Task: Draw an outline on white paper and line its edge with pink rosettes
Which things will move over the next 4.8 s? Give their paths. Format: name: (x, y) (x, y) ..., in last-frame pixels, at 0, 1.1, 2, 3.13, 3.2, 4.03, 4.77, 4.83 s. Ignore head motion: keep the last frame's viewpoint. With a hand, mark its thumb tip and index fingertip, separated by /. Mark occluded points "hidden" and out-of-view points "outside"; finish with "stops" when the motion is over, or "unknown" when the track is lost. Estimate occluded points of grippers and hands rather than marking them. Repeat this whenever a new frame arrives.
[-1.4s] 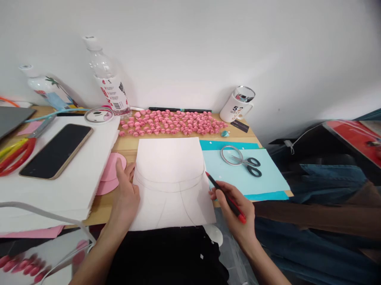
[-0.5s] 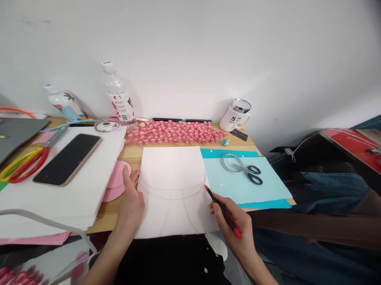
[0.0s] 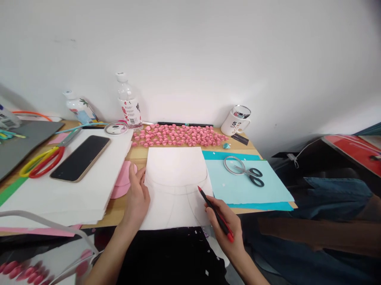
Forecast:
black and red pen: (216, 214) (190, 206) (202, 213) (225, 207) (227, 205) (207, 147) stops
left hand: (145, 185)/(132, 162) (146, 188)/(130, 168) (148, 188)/(137, 167) (143, 186)/(133, 170) (141, 187)/(131, 171) (148, 162)/(144, 152) (149, 152)/(148, 159) (150, 153)/(149, 160)
right hand: (210, 211)/(207, 199) (187, 206)/(184, 203) (197, 211)/(193, 205) (215, 200)/(213, 193) (214, 200)/(213, 193) (234, 182)/(217, 169) (210, 169)/(205, 165) (211, 169)/(205, 165)

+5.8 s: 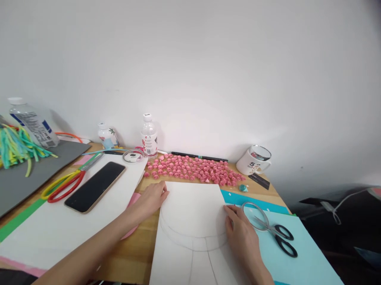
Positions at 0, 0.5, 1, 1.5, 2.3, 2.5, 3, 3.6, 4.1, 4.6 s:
black and red pen: (237, 225) (237, 225) (237, 225) (237, 225) (237, 225) (237, 225) (237, 225) (237, 225) (240, 231) (236, 213)
thin roll of white tape: (255, 216) (255, 216) (251, 211) (253, 200) (177, 190) (178, 189) (185, 183) (179, 186) (184, 193) (181, 207)
left hand: (166, 191)/(166, 194) (164, 191)/(162, 198) (166, 189)/(162, 195) (171, 189)/(167, 196) (176, 191)/(180, 183) (173, 187)/(175, 192) (158, 258)/(156, 259) (177, 196)/(171, 181) (177, 191)/(177, 183) (174, 200)/(174, 192)
right hand: (231, 217)/(222, 208) (224, 214)/(222, 213) (248, 214)/(249, 213) (258, 199)/(253, 205) (180, 198)/(179, 198) (178, 202)/(177, 198) (192, 189)/(190, 176) (181, 207)/(173, 187) (242, 222)/(241, 220) (225, 220)/(223, 214)

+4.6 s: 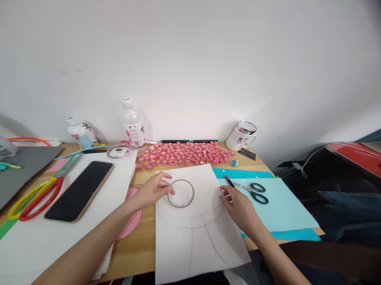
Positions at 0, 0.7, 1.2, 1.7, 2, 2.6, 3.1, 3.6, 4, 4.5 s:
white paper with pencil outline: (195, 218) (186, 226) (180, 223) (184, 223) stops
black and red pen: (232, 187) (242, 196) stops
thin roll of white tape: (180, 193) (171, 190) (167, 185) (167, 184) (171, 187) (183, 180) (179, 178) (177, 179) (198, 175) (220, 165)
strip of white tape: hidden hidden hidden hidden hidden hidden hidden hidden (171, 171) (185, 169)
left hand: (172, 188)/(171, 181) (165, 185)/(162, 179) (161, 181)/(160, 179) (163, 179)/(160, 179) (167, 182)/(163, 181) (173, 181)/(172, 180) (171, 177)/(169, 177) (167, 176)/(167, 178) (161, 168)/(156, 175) (161, 168)/(155, 172)
right hand: (223, 195)/(219, 191) (235, 208)/(222, 198) (215, 211)/(206, 200) (213, 214)/(207, 201) (219, 215)/(210, 200) (210, 208)/(204, 195) (191, 178)/(187, 184) (185, 188)/(179, 186) (200, 179)/(203, 185) (221, 168)/(220, 172)

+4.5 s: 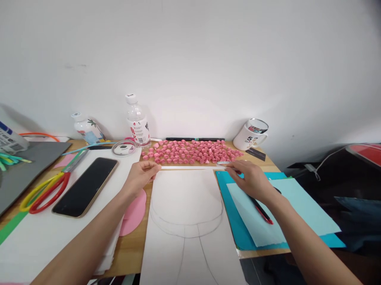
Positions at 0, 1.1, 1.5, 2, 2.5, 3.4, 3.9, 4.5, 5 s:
thin roll of white tape: (228, 165) (227, 165) (235, 164) (248, 159) (254, 167) (266, 184) stops
left hand: (165, 166)/(159, 170) (157, 170)/(154, 176) (161, 166)/(156, 173) (165, 168)/(163, 175) (163, 166)/(162, 173) (161, 165)/(155, 171) (158, 167)/(154, 173) (160, 168)/(157, 173) (160, 171)/(157, 176)
right hand: (228, 168)/(227, 172) (222, 169)/(222, 174) (230, 169)/(229, 176) (254, 163)/(253, 171) unknown

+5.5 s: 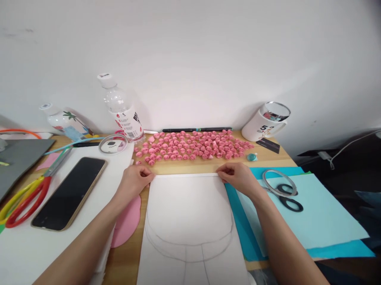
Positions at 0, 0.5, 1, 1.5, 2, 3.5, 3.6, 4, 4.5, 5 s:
strip of white tape: (186, 175) (186, 172) (187, 172) (186, 172) (184, 174) (185, 184) stops
left hand: (156, 175)/(151, 182) (155, 175)/(150, 181) (156, 175)/(151, 181) (155, 175)/(150, 181) (154, 175)/(149, 178) (158, 178)/(155, 180) (157, 178)/(155, 180) (161, 183)/(152, 181) (157, 181)/(154, 180) (160, 170)/(161, 168)
right hand: (220, 174)/(217, 175) (220, 174)/(217, 175) (220, 174)/(218, 175) (221, 174)/(219, 176) (220, 173)/(220, 174) (227, 178)/(225, 181) (210, 173)/(208, 175) (186, 176)/(187, 177) (248, 176)/(245, 181) (275, 182)/(272, 181)

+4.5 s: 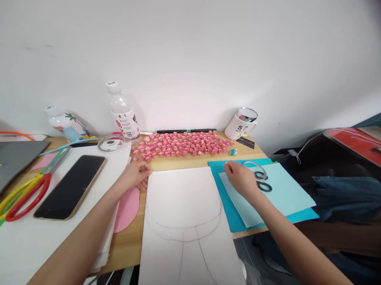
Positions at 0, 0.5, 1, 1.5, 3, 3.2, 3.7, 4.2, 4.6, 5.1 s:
thin roll of white tape: (255, 170) (249, 165) (168, 163) (164, 161) (171, 164) (171, 164) (173, 167) (173, 166) (193, 161) (212, 156)
strip of white tape: hidden hidden hidden hidden hidden hidden hidden hidden (167, 164) (177, 163)
left hand: (154, 173)/(151, 173) (157, 161)/(158, 161) (166, 170)/(162, 154) (159, 165)/(153, 147) (161, 168)/(160, 166) (162, 169)/(160, 173) (163, 171)/(162, 176) (158, 165)/(157, 173) (150, 158)/(144, 155) (155, 163)/(148, 161)
right hand: (229, 166)/(228, 171) (248, 167)/(247, 167) (170, 177)/(162, 170) (165, 176)/(159, 176) (175, 177)/(166, 181) (175, 178)/(167, 181) (178, 180)/(169, 184) (181, 181)/(171, 183) (188, 169)/(193, 173) (210, 164)/(207, 172)

